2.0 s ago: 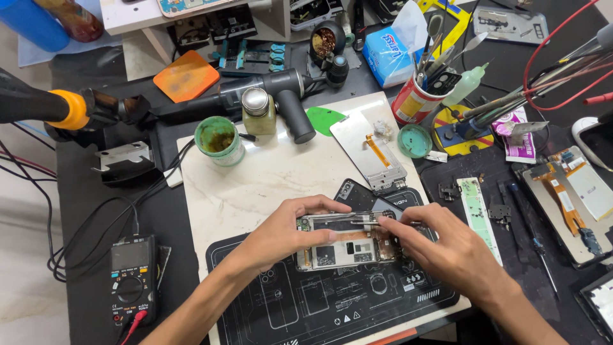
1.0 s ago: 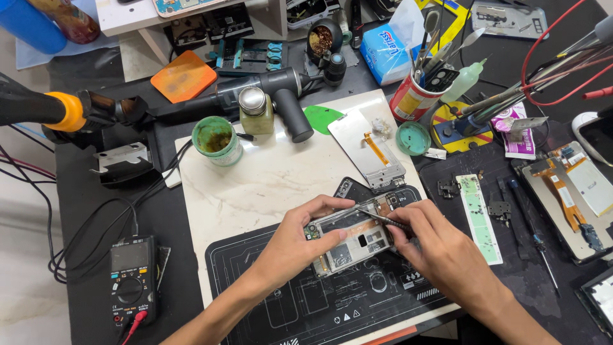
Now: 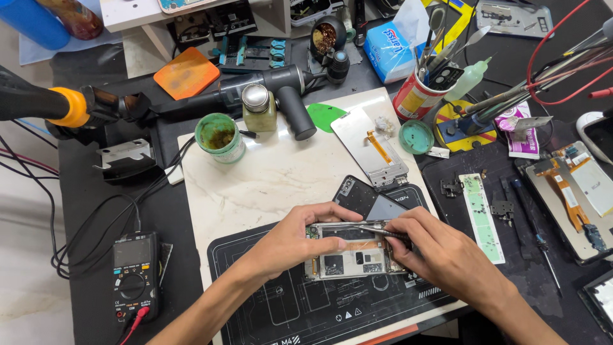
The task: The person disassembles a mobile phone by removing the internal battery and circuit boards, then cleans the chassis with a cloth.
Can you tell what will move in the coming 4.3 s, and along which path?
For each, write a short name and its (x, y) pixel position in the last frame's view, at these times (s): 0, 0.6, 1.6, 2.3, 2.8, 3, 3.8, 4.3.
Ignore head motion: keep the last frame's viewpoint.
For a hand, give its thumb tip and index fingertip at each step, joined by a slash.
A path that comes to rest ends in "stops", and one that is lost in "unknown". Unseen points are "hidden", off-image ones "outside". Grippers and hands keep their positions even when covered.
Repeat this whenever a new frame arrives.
opened phone chassis: (352, 250) (353, 244) (354, 222) (360, 214) (388, 209) (385, 219) (385, 236) (383, 243)
metal tweezers: (385, 233) (388, 233) (426, 180) (444, 199) stops
left hand: (344, 248)/(359, 223) (342, 241)/(359, 218) (348, 234)/(349, 205) (345, 217)/(343, 204) (347, 229)/(356, 200) (343, 227)/(359, 191) (334, 225)/(347, 209) (338, 236)/(335, 234)
right hand: (392, 248)/(392, 229) (397, 250)/(399, 230) (423, 193)/(430, 180) (375, 239)/(389, 219) (408, 205)/(403, 182) (400, 211)/(389, 191) (405, 225)/(385, 210) (406, 235)/(385, 221)

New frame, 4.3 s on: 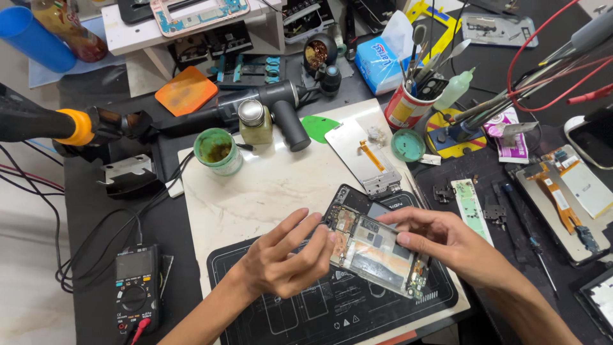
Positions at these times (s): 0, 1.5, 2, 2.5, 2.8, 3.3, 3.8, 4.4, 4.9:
opened phone chassis: (375, 250) (421, 257) (395, 208) (339, 210) (308, 195) (334, 195) (383, 173) (438, 141) (395, 131)
purple and white glue tube: (508, 130) (537, 122) (522, 116) (464, 172) (366, 257) (386, 255) (435, 249) (492, 218) (444, 197)
left hand: (332, 244)/(329, 242) (383, 255)/(429, 213) (408, 228)/(422, 228) (350, 223)/(379, 226) (318, 205)/(344, 197) (342, 206)/(366, 201) (389, 182)/(414, 178) (447, 146)/(471, 142) (402, 133)/(422, 127)
right hand: (398, 241)/(378, 228) (532, 140)/(542, 111) (539, 119)/(541, 113) (495, 199)/(489, 196) (382, 269)/(386, 256) (386, 256)/(395, 243) (516, 169)/(518, 150) (517, 206)/(510, 192) (459, 218)/(457, 216)

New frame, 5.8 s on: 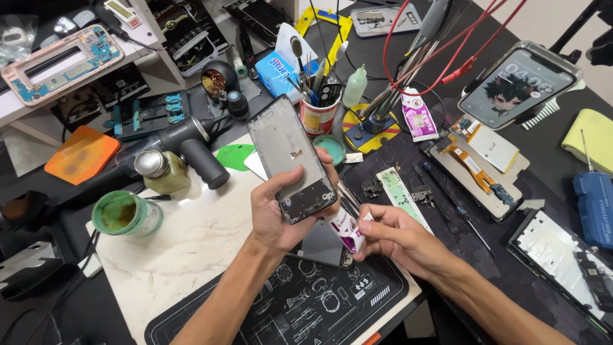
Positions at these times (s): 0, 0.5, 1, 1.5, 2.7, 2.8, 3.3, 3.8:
opened phone chassis: (292, 160) (289, 162) (289, 164) (285, 168) (288, 169) (288, 167) (263, 176) (257, 214)
purple and white glue tube: (347, 228) (350, 215) (355, 218) (356, 206) (352, 224) (350, 224) (361, 212) (374, 187)
left hand: (293, 166)/(324, 158) (293, 160)/(320, 152) (294, 161)/(320, 151) (290, 162)/(311, 153) (291, 160)/(317, 150) (292, 161)/(317, 150) (268, 165)/(290, 152) (273, 210)/(291, 195)
right hand: (364, 222)/(362, 234) (359, 224)/(352, 206) (363, 225)/(361, 215) (363, 225)/(370, 205) (373, 213)/(364, 216) (369, 217)/(360, 222) (371, 232)/(377, 231) (380, 199)/(390, 186)

